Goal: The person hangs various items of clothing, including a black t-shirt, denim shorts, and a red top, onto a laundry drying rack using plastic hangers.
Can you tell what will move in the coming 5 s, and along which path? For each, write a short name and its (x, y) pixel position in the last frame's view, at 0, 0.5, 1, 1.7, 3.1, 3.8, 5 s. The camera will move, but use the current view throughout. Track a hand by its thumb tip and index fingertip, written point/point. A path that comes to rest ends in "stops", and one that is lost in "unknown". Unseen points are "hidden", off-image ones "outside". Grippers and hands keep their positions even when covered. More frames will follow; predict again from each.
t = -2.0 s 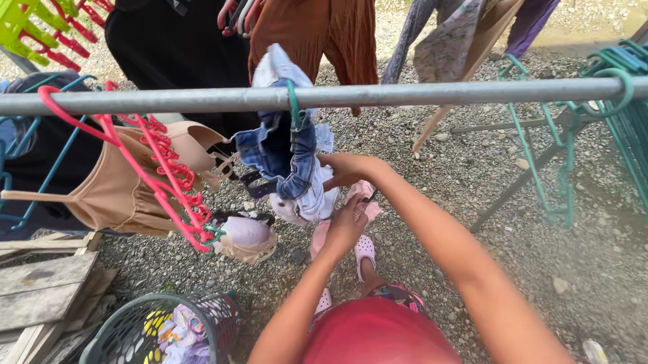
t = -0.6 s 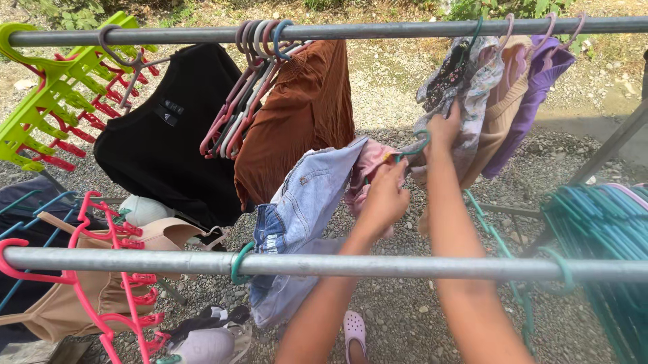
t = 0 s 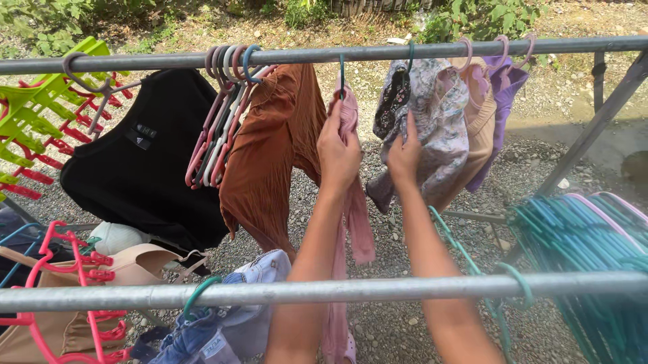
pink garment on a dark hanger: (351, 152) (349, 105) (315, 299) stops
dark floral garment on a hanger: (393, 116) (393, 124) (338, 300) stops
left hand: (347, 133)/(337, 101) (345, 121)/(343, 94) (345, 223)/(340, 199) outside outside outside outside
right hand: (402, 136)/(411, 111) (397, 140)/(412, 114) (389, 196)/(416, 173) outside outside outside outside

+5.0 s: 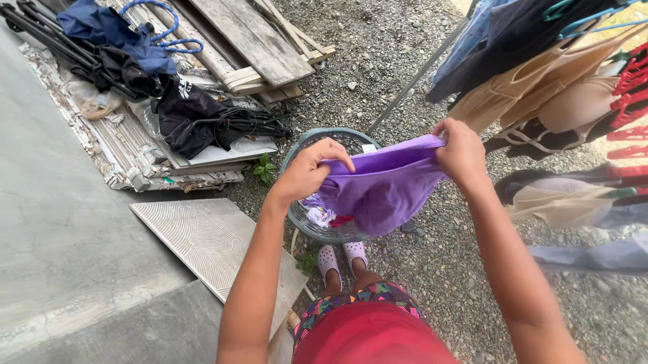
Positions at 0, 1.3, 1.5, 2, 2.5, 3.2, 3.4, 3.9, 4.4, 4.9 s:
small purple t-shirt: (385, 185) (576, 286) (585, 314) outside (647, 305) (638, 306) (639, 306) (579, 282) (634, 303) outside
left hand: (328, 170)/(347, 162) (559, 249)/(564, 245) (590, 271)/(592, 273) outside outside outside outside (599, 228)/(628, 226) outside outside
right hand: (438, 146)/(437, 135) (647, 338)/(644, 327) outside outside outside outside outside outside outside outside

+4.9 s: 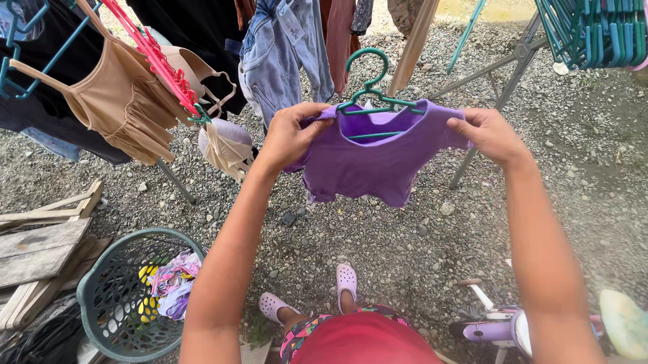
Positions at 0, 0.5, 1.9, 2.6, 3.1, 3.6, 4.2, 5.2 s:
small purple t-shirt: (367, 157) (373, 161) (229, 190) (199, 202) (191, 201) (181, 202) (200, 186) (191, 218)
green plastic hanger: (373, 109) (366, 119) (235, 135) (191, 136) (176, 135) (169, 135) (195, 128) (147, 158)
left hand: (331, 122)/(334, 108) (319, 140)/(323, 126) (157, 187)/(151, 174) (144, 173)/(137, 162) (137, 174)/(136, 166) (133, 173)/(130, 167) (155, 176)/(142, 166) (195, 172)/(198, 166)
right hand: (446, 127)/(439, 116) (459, 116)/(451, 115) (296, 130)/(293, 126) (265, 133)/(255, 118) (249, 122)/(235, 110) (235, 121)/(224, 108) (255, 115)/(246, 106) (223, 173)/(215, 157)

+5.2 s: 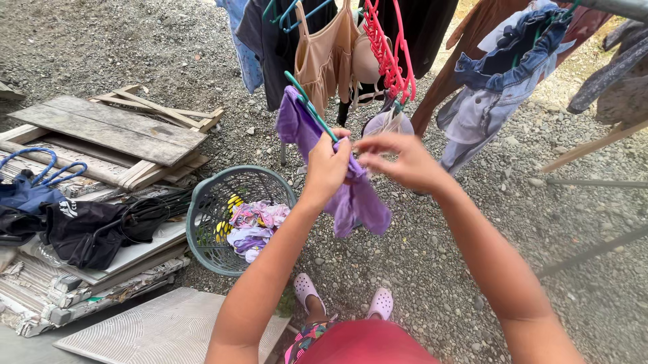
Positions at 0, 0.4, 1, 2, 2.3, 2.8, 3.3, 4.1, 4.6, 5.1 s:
small purple t-shirt: (339, 177) (325, 150) (343, 139) (395, 81) stops
green plastic hanger: (314, 113) (328, 130) (369, 59) hidden hidden hidden hidden hidden hidden hidden
red clip hanger with bras: (390, 56) (393, 50) (488, 77) (510, 85) stops
red top: (277, 240) (277, 240) (277, 240) (277, 240) (277, 240) (277, 240) (300, 265) (231, 243) (222, 224) (161, 231)
left hand: (347, 140)/(347, 135) (334, 164)/(330, 160) (366, 93)/(363, 93) (343, 113)/(336, 99) (266, 210)/(262, 203) (265, 280)/(261, 274) (281, 283)/(274, 275) (276, 269)/(249, 266) (221, 214)/(222, 211) (150, 210)/(172, 193)
right hand: (371, 150)/(369, 133) (410, 58)/(415, 48) (489, 99)/(495, 90) (384, 123)/(381, 112) (328, 181)/(323, 172) (306, 245)/(302, 239) (328, 277)/(329, 272) (259, 232)/(262, 253) (291, 222)/(277, 198) (230, 246)/(234, 245)

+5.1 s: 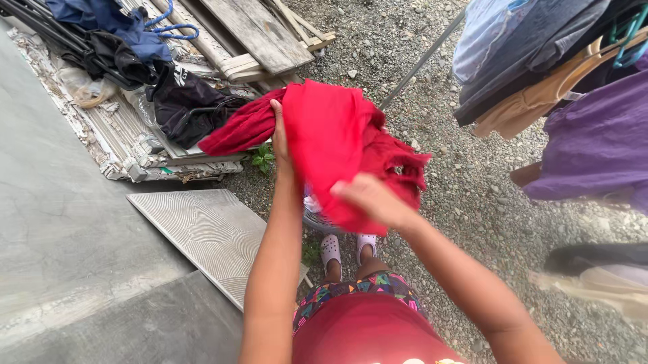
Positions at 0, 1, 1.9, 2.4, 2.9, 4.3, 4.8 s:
red top: (334, 152) (456, 197) (523, 242) (504, 228) (536, 250) (514, 259) (480, 240)
left hand: (288, 105)/(309, 97) (473, 110)/(455, 113) (532, 194)/(532, 177) (504, 171)/(513, 161) (519, 220)/(508, 208) (557, 246)/(563, 237) (521, 202)/(502, 210)
right hand: (352, 186)/(349, 184) (552, 218)/(539, 195) (647, 284)/(638, 278) (611, 283)/(608, 282) (632, 276)/(609, 261) (542, 260)/(538, 244) (526, 256)/(509, 251)

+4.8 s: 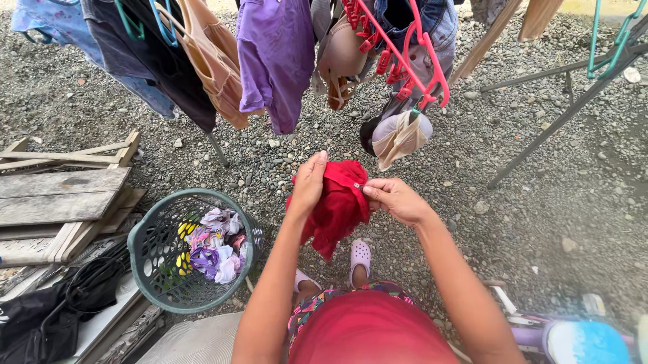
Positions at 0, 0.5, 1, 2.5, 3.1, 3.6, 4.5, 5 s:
red top: (336, 202) (323, 192) (339, 209) (304, 192) (370, 202) (418, 185) (479, 173) (495, 152)
left hand: (326, 154)/(326, 169) (324, 144)/(314, 157) (322, 138)/(311, 143) (287, 114)/(267, 140) (359, 202)/(362, 200) (379, 154)/(381, 146) (439, 123)/(445, 121) (482, 89)/(482, 90)
right hand: (366, 186)/(357, 191) (362, 178)/(359, 181) (370, 180)/(366, 176) (338, 180)/(329, 171) (397, 154)/(379, 154) (457, 183)/(454, 168) (555, 160)/(545, 154) (582, 126)/(576, 124)

